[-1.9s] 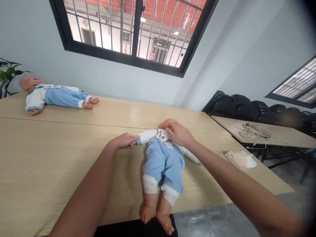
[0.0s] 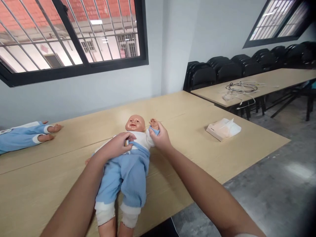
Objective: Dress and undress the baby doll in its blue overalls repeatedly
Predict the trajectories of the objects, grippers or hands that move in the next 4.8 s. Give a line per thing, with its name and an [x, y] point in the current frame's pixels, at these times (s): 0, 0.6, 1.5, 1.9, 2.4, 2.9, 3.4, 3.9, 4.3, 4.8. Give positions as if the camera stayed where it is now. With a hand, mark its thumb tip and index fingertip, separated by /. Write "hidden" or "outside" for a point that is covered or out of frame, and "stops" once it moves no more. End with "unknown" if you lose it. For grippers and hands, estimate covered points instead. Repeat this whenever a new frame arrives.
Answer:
baby doll in blue overalls: [129, 161] [127, 163] [126, 163] [125, 163] [126, 163] [126, 164] [128, 163] [128, 162] [125, 164] [125, 167]
left hand: [131, 144]/[135, 140] [129, 144]/[130, 140] [132, 139]/[132, 138] [131, 137]/[129, 139] [137, 145]/[134, 143] [139, 148]/[136, 145] [136, 146]/[132, 144] [134, 143]/[129, 143] [135, 147]/[130, 146] [138, 152]/[141, 147]
right hand: [150, 129]/[151, 120] [150, 129]/[150, 121] [139, 145]/[134, 137] [137, 144]/[139, 144] [142, 137]/[143, 139] [141, 142]/[144, 140] [150, 138]/[143, 135] [149, 144]/[147, 137] [143, 136]/[146, 141] [146, 147]/[149, 148]

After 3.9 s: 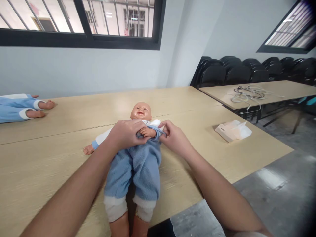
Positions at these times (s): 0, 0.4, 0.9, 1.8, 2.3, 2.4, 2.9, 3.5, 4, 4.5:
baby doll in blue overalls: [137, 153] [134, 155] [134, 158] [132, 157] [132, 156] [132, 156] [131, 155] stops
left hand: [145, 133]/[140, 133] [145, 138]/[141, 136] [148, 143]/[152, 139] [144, 139]/[151, 134] [145, 140]/[150, 134] [145, 139]/[147, 135] [146, 139]/[148, 132] [144, 135]/[147, 129] [143, 135]/[147, 128] [143, 136]/[143, 133]
right hand: [161, 136]/[159, 128] [158, 127]/[159, 132] [161, 139]/[162, 140] [161, 135]/[160, 138] [159, 150]/[159, 149] [158, 150]/[160, 148] [161, 143]/[164, 144] [153, 139]/[161, 141] [156, 134]/[156, 136] [154, 142]/[161, 143]

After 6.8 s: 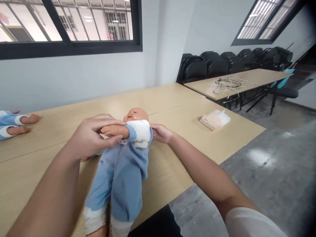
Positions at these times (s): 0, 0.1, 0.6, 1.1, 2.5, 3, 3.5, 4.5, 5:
baby doll in blue overalls: [124, 158] [123, 158] [124, 155] [124, 155] [134, 146] [124, 159] [124, 159] [123, 163] [122, 165]
left hand: [119, 136]/[126, 128] [117, 130]/[122, 123] [121, 128]/[127, 121] [126, 126]/[127, 122] [149, 161]/[154, 150] [108, 211]/[107, 208] [105, 204]/[106, 198] [105, 217]/[103, 219] [117, 227]/[109, 230]

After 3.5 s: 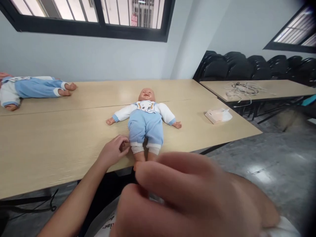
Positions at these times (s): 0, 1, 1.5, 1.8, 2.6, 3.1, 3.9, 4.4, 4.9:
left hand: [128, 146]/[128, 143] [128, 152]/[126, 153] [136, 156]/[129, 159] [141, 162]/[138, 167] [135, 157]/[135, 162] [133, 154]/[126, 160] [129, 156]/[123, 156] [146, 165]/[148, 158] [145, 161]/[141, 153]
right hand: [121, 225]/outside [133, 169]/[132, 168] [144, 150]/[143, 151] [143, 145]/[141, 145] [140, 152]/[139, 150] [152, 181]/[150, 184] [153, 179]/[147, 179] [150, 152]/[150, 154] [152, 150]/[152, 151]

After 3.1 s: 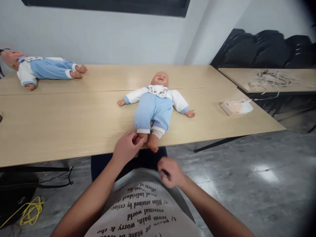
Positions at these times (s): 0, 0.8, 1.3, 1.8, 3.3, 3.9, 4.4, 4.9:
left hand: [143, 138]/[136, 143] [139, 139]/[133, 139] [155, 150]/[158, 143] [155, 144]/[151, 137] unknown
right hand: [159, 165]/[157, 167] [160, 163]/[155, 162] [159, 138]/[159, 140] [162, 137]/[161, 137] [181, 89]/[180, 88] [164, 89]/[162, 92] [172, 86]/[172, 91] [159, 97]/[165, 96]

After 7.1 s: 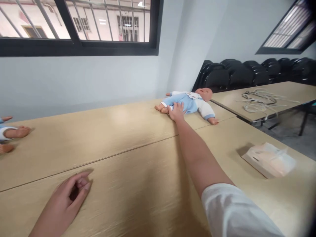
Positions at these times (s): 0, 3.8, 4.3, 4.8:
baby doll in blue overalls: [187, 103] [234, 104] stops
baby doll in blue overalls: [6, 134] [102, 183] [95, 196] [83, 213]
right hand: [169, 106]/[173, 103] [125, 185]/[125, 176] [128, 193]/[136, 182] outside/[133, 207]

